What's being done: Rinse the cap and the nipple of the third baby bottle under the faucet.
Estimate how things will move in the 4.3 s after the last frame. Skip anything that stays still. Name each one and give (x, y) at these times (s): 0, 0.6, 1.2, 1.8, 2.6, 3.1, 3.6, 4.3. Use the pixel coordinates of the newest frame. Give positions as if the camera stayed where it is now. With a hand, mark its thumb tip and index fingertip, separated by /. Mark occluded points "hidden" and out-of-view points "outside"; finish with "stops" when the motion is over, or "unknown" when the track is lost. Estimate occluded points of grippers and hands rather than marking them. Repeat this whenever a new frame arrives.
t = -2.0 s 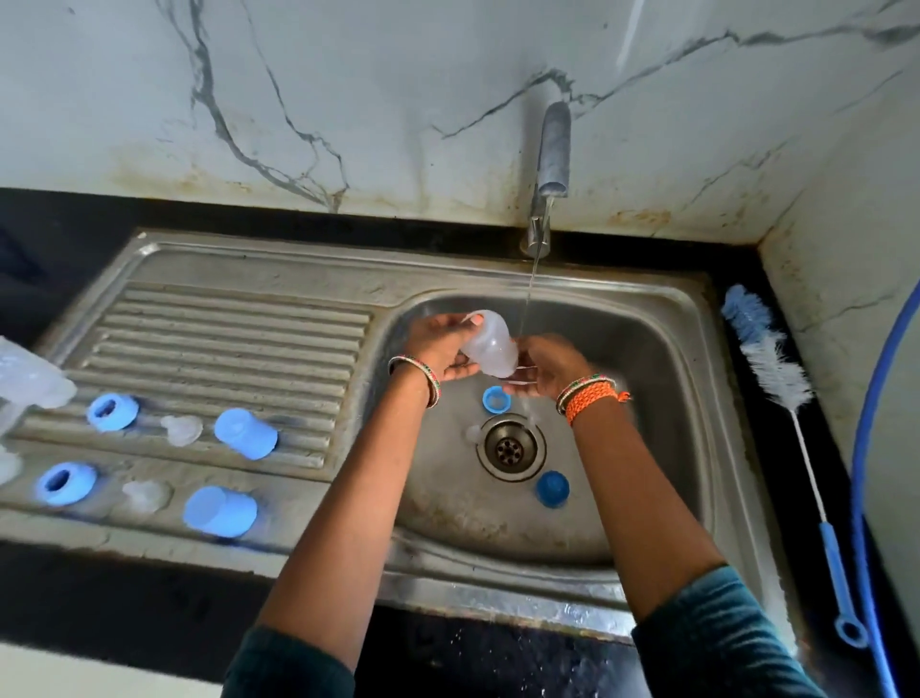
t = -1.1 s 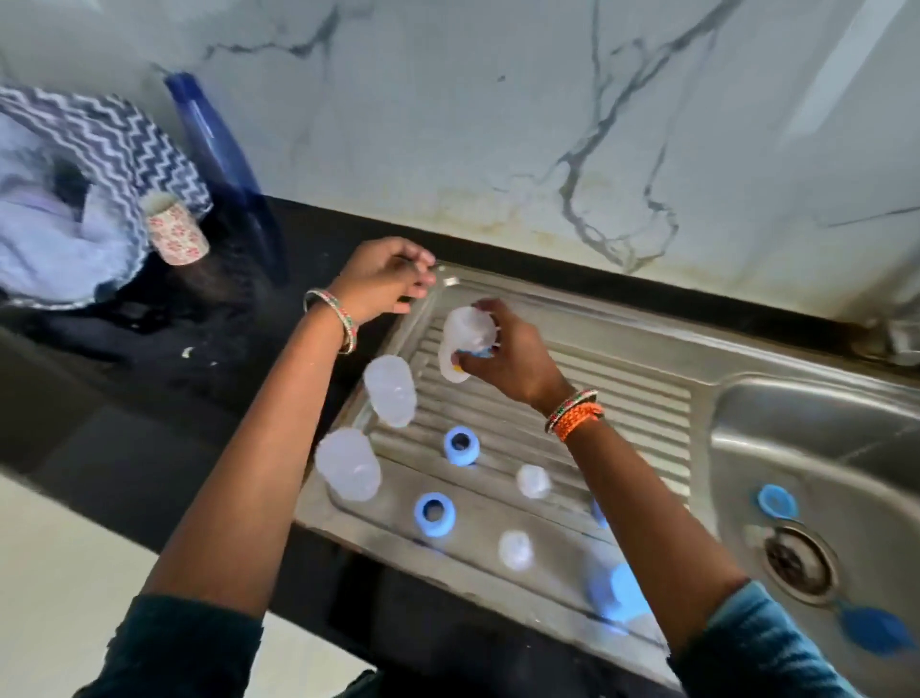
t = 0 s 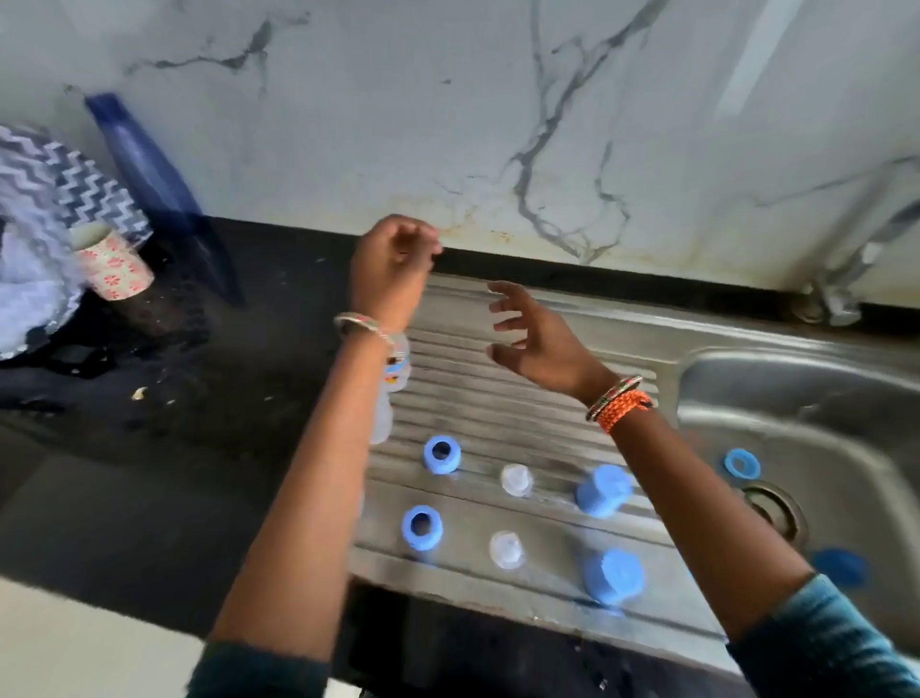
blue bottle screw ring: (742, 463) (744, 466) (892, 339) (904, 346) (896, 353) (875, 353) (883, 363) (897, 360)
left hand: (427, 235)/(435, 237) (757, 433)/(758, 442) (896, 347)/(896, 332) (905, 339)/(898, 359) (896, 344)/(888, 339) (888, 353)/(874, 345) (885, 352)/(882, 353) outside/(906, 335)
right hand: (488, 352)/(489, 290) (766, 480)/(754, 459) outside outside outside outside/(914, 345) outside/(917, 353) outside

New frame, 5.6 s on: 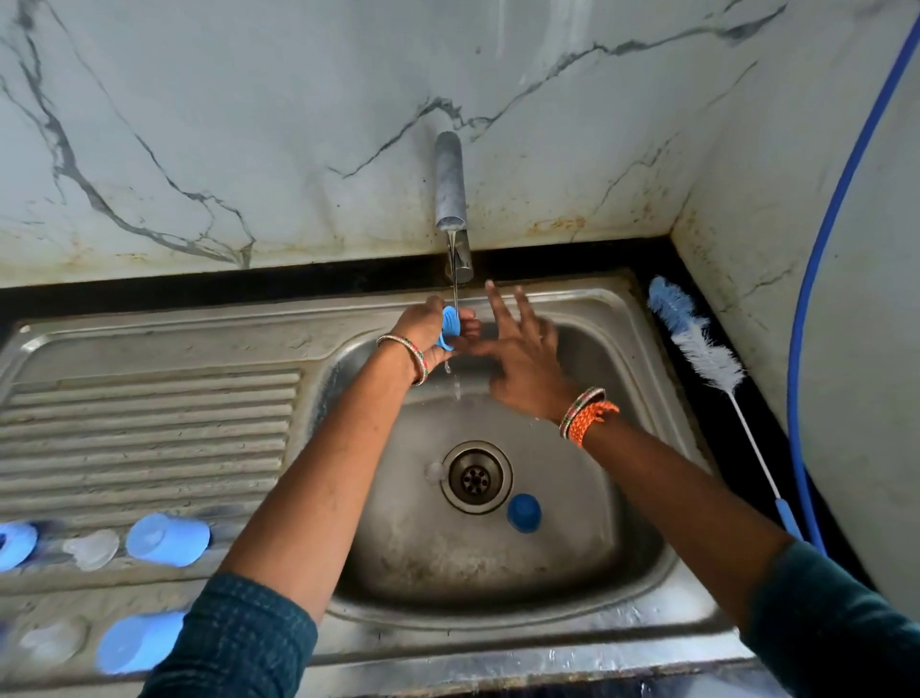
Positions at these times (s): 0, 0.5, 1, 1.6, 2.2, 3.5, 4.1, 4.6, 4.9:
blue bottle screw ring: (450, 327) (449, 319) (450, 323) (458, 321) (441, 305) (467, 302) (446, 286) (453, 298) (445, 276)
left hand: (441, 308)/(473, 319) (444, 294)/(463, 315) (446, 317)/(465, 317) (456, 295)/(469, 326) (435, 279)/(456, 319) (452, 298)/(452, 290) (450, 299)/(456, 328) (449, 289)/(445, 308) (446, 283)/(442, 306)
right hand: (499, 371)/(445, 323) (459, 329)/(453, 329) (486, 362)/(448, 305) (481, 359)/(465, 343) (498, 337)/(448, 284) (472, 267)/(453, 309) (436, 276)/(447, 294) (460, 261)/(458, 312) (448, 274)/(456, 305)

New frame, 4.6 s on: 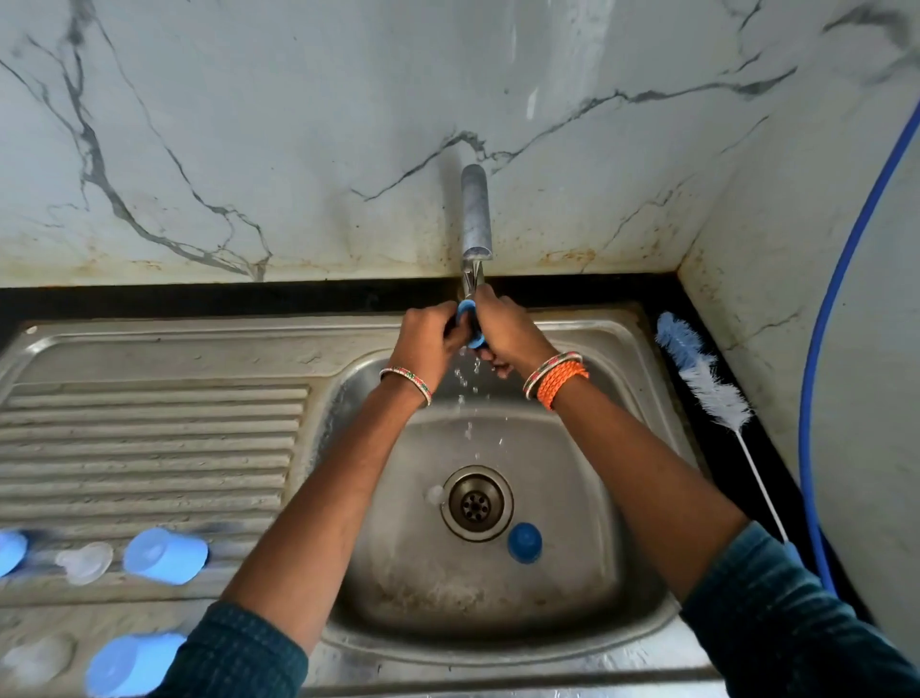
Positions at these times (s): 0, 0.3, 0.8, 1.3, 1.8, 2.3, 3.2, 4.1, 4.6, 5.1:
blue bottle screw ring: (470, 324) (463, 302) (466, 313) (469, 328) (473, 336) (465, 320) (405, 450) (33, 476) stops
left hand: (466, 315)/(461, 333) (463, 309)/(460, 331) (455, 308)/(452, 309) (461, 322)/(476, 331) (459, 341)/(466, 337) (435, 312)/(454, 309) (318, 433)/(333, 443) outside (119, 395)/(128, 401) (401, 471)/(406, 477)
right hand: (479, 287)/(475, 337) (469, 300)/(472, 330) (480, 277)/(471, 323) (470, 292)/(464, 329) (468, 314)/(466, 336) (477, 322)/(455, 313) (387, 453)/(401, 431) (32, 499)/(18, 461) (226, 378)/(212, 361) (425, 508)/(423, 483)

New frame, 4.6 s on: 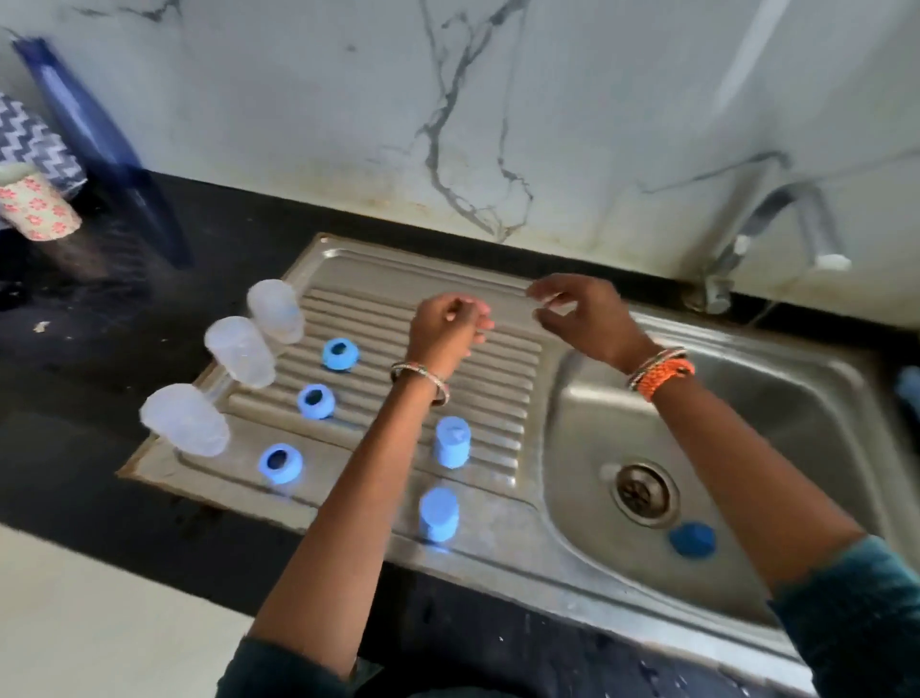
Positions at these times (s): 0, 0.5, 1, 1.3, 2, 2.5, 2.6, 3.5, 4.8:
clear bottle nipple: hidden hidden (683, 352) (751, 294) (754, 304) (745, 313) (747, 306) (743, 307) (750, 319)
left hand: (468, 305)/(485, 311) (610, 437)/(622, 443) (673, 358)/(686, 369) (745, 303)/(752, 311) (758, 306)/(754, 319) (727, 295)/(722, 330) (718, 290)/(732, 331) (730, 309)/(751, 318) (726, 333)/(751, 330)
right hand: (540, 314)/(529, 297) (607, 478)/(600, 456) (676, 358)/(691, 364) (743, 296)/(749, 308) (774, 287)/(751, 315) (760, 290)/(750, 322) (748, 304)/(744, 317) (755, 320)/(748, 310) (756, 329)/(775, 298)

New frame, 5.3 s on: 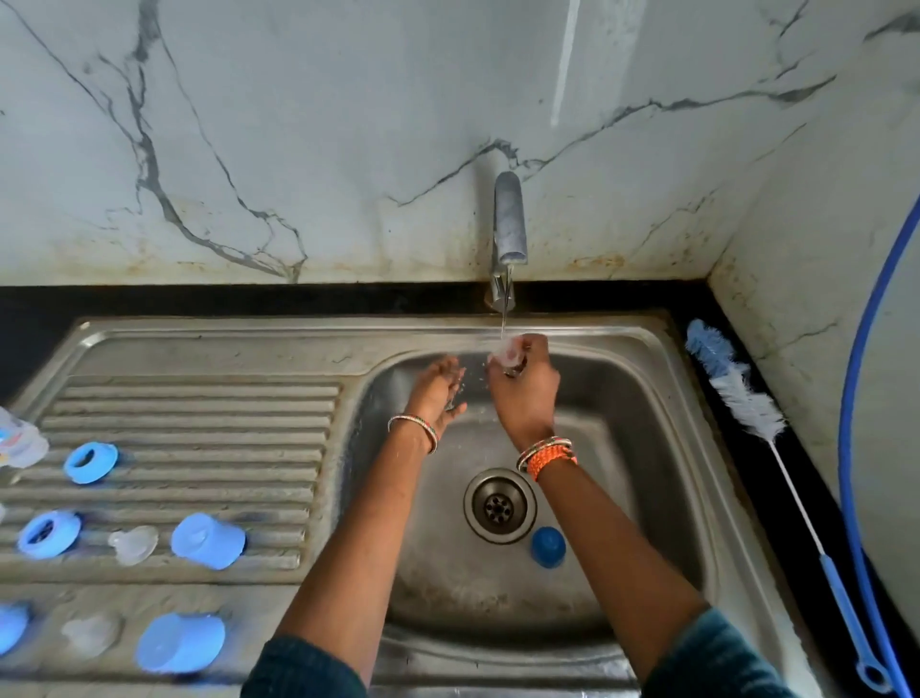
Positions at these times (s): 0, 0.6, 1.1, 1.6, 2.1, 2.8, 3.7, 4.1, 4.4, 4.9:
clear bottle nipple: (509, 353) (494, 343) (489, 385) (489, 363) (503, 360) (348, 407) (224, 445) (169, 462) stops
dark blue bottle cap: (546, 547) (546, 547) (546, 547) (546, 547) (546, 547) (546, 547) (546, 547) (546, 547) (544, 551) (505, 352)
left hand: (456, 375)/(463, 364) (474, 365)/(486, 367) (457, 377)/(475, 372) (465, 378)/(478, 378) (464, 380)/(481, 378) (221, 392)/(232, 385) (212, 387)/(217, 381) (456, 368)/(466, 370) (477, 421)/(493, 419) (485, 347)/(495, 348)
right hand: (491, 364)/(502, 357) (483, 356)/(498, 335) (483, 389)/(491, 375) (487, 369)/(492, 353) (501, 355)/(483, 366) (354, 405)/(352, 392) (289, 400)/(293, 381) (526, 439)/(539, 445) (531, 550)/(549, 516) (491, 364)/(506, 340)

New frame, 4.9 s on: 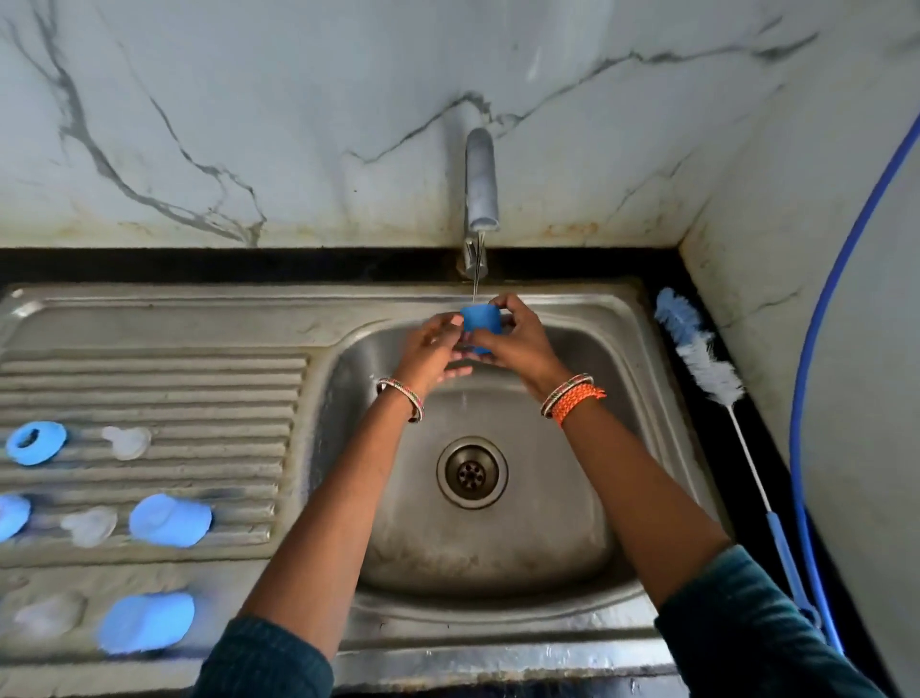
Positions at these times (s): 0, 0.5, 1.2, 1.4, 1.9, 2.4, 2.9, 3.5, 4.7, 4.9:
dark blue bottle cap: (480, 325) (461, 310) (454, 282) (458, 302) (469, 305) (444, 292) (466, 284) (465, 298) (444, 289) (469, 308)
left hand: (459, 321)/(469, 322) (446, 296)/(468, 326) (432, 289)/(475, 285) (440, 298)/(484, 301) (448, 289)/(484, 310) (439, 279)/(456, 287) (456, 281)/(467, 271) (455, 298)/(454, 277) (439, 299)/(447, 296) (464, 313)/(474, 309)
right hand: (466, 339)/(480, 313) (452, 285)/(451, 303) (459, 294)/(475, 267) (474, 264)/(487, 240) (455, 301)/(477, 248) (446, 330)/(460, 271) (477, 274)/(479, 247) (457, 321)/(468, 258) (460, 314)/(476, 266) (493, 284)/(504, 257)

